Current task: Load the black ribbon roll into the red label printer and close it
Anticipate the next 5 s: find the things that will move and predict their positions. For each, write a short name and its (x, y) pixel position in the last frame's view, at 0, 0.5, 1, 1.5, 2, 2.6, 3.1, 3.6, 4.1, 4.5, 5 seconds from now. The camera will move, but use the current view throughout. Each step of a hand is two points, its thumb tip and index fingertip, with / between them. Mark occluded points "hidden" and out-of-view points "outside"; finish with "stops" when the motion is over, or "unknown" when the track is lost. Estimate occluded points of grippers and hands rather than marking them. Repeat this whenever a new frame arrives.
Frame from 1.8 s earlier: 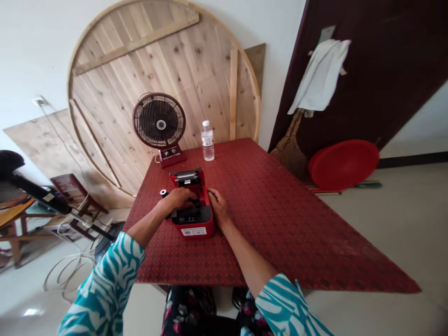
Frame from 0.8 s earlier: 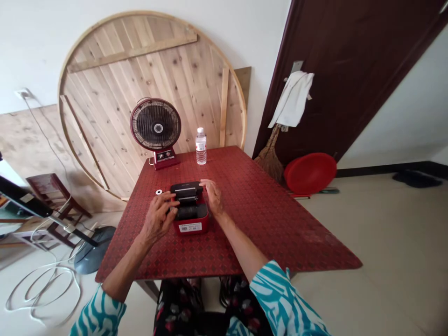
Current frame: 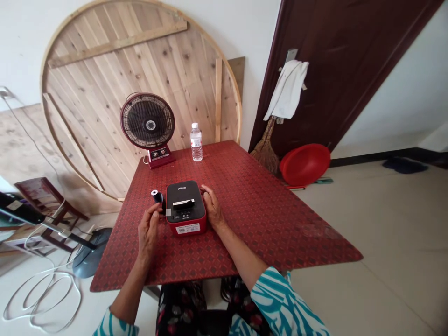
black ribbon roll: hidden hidden hidden (186, 206) (186, 206) (185, 205) (166, 185) (154, 188) stops
black ribbon roll: (156, 196) (156, 196) (156, 196) (156, 196) (156, 196) (156, 196) (156, 196) (156, 196) (155, 197) (145, 194) (184, 203)
left hand: (156, 212)/(159, 203) (169, 210)/(169, 200) (170, 213)/(173, 201) (170, 215)/(169, 201) (177, 197)/(183, 196) (186, 206)/(188, 204) (166, 191)/(167, 181) (156, 190)/(153, 185) (155, 202)/(153, 195) (151, 198)/(152, 192) (186, 205)/(190, 200)

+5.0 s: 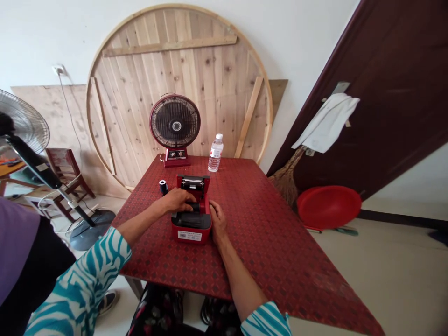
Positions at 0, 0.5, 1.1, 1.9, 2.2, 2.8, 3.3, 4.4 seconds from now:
left hand: (192, 210)/(197, 206) (193, 205)/(197, 203) (189, 218)/(193, 218) (183, 213)/(183, 201) (174, 211)/(182, 207) (163, 212)/(168, 204) (170, 205)/(171, 195) unknown
right hand: (211, 206)/(208, 200) (211, 206)/(207, 201) (213, 172)/(209, 165) (215, 201)/(206, 201) (215, 205)/(206, 204) (218, 204)/(214, 197) (215, 202)/(210, 197) (214, 203)/(209, 199)

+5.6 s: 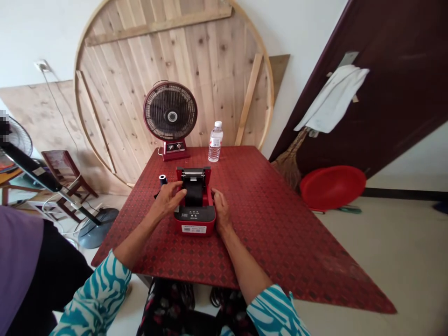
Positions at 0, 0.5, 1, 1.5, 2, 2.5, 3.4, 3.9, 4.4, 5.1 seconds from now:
black ribbon roll: (163, 180) (163, 180) (163, 180) (163, 180) (163, 180) (163, 180) (193, 193) (191, 196) (196, 201) hidden
black ribbon roll: (193, 194) (192, 193) (194, 200) (191, 198) (146, 183) (151, 190) (149, 187) stops
left hand: (185, 191)/(183, 184) (180, 193)/(183, 190) (195, 198)/(201, 198) (191, 200)/(198, 198) (149, 186)/(146, 179) (154, 183)/(154, 174) (193, 197)/(198, 191) (197, 200)/(200, 198) (187, 210)/(193, 207) (175, 206)/(182, 201)
right hand: (217, 193)/(211, 189) (216, 193)/(210, 189) (215, 193)/(209, 188) (214, 193)/(209, 189) (214, 194)/(209, 189) (213, 194)/(210, 190) (212, 193)/(208, 189) (212, 193)/(207, 188) (217, 169)/(208, 167) (217, 197)/(206, 196)

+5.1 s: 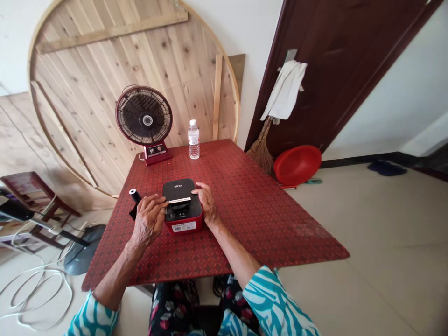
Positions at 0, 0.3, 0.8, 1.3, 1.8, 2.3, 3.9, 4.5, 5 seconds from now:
black ribbon roll: (134, 195) (134, 195) (134, 195) (134, 195) (134, 195) (134, 195) (144, 201) (149, 200) (149, 200)
left hand: (162, 210)/(169, 204) (155, 213)/(157, 202) (163, 210)/(163, 200) (163, 211)/(162, 198) (164, 212)/(162, 198) (141, 204)/(140, 195) (145, 206)/(141, 198) (180, 198)/(184, 200) (178, 201)/(186, 196)
right hand: (201, 193)/(191, 195) (203, 190)/(197, 184) (201, 190)/(194, 187) stops

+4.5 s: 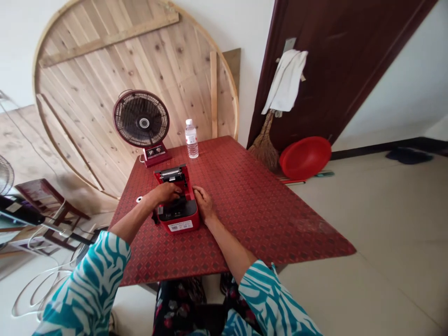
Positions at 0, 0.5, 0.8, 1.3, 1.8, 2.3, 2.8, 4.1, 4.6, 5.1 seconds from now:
black ribbon roll: (176, 200) (177, 197) (157, 180) (151, 189) stops
black ribbon roll: (140, 201) (140, 201) (140, 201) (140, 201) (143, 202) (138, 197) (181, 195) (176, 193) stops
left hand: (179, 197)/(182, 199) (176, 200)/(184, 195) (156, 188)/(158, 172) (153, 192)/(152, 184) (140, 206)/(138, 197) (141, 203)/(140, 193) (178, 199)/(184, 194) (160, 196)/(165, 191) (164, 193)/(164, 185) unknown
right hand: (196, 191)/(191, 188) (196, 191)/(191, 187) (196, 192)/(191, 188) (196, 191)/(192, 188) (196, 192)/(191, 188) (195, 192)/(191, 189) (195, 191)/(190, 187) (195, 172)/(192, 168) (191, 166)/(187, 163) (192, 168)/(187, 164)

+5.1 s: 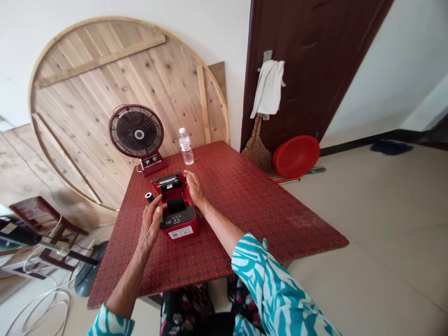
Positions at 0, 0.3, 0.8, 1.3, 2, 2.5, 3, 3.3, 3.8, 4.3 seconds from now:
black ribbon roll: (175, 205) (175, 205) (175, 205) (175, 205) (175, 205) (175, 205) (175, 205) (181, 199) (185, 197) (182, 203)
right hand: (188, 175)/(183, 172) (192, 184)/(183, 186) (194, 194)/(184, 194) (195, 193)/(191, 188) (194, 194)/(189, 191) stops

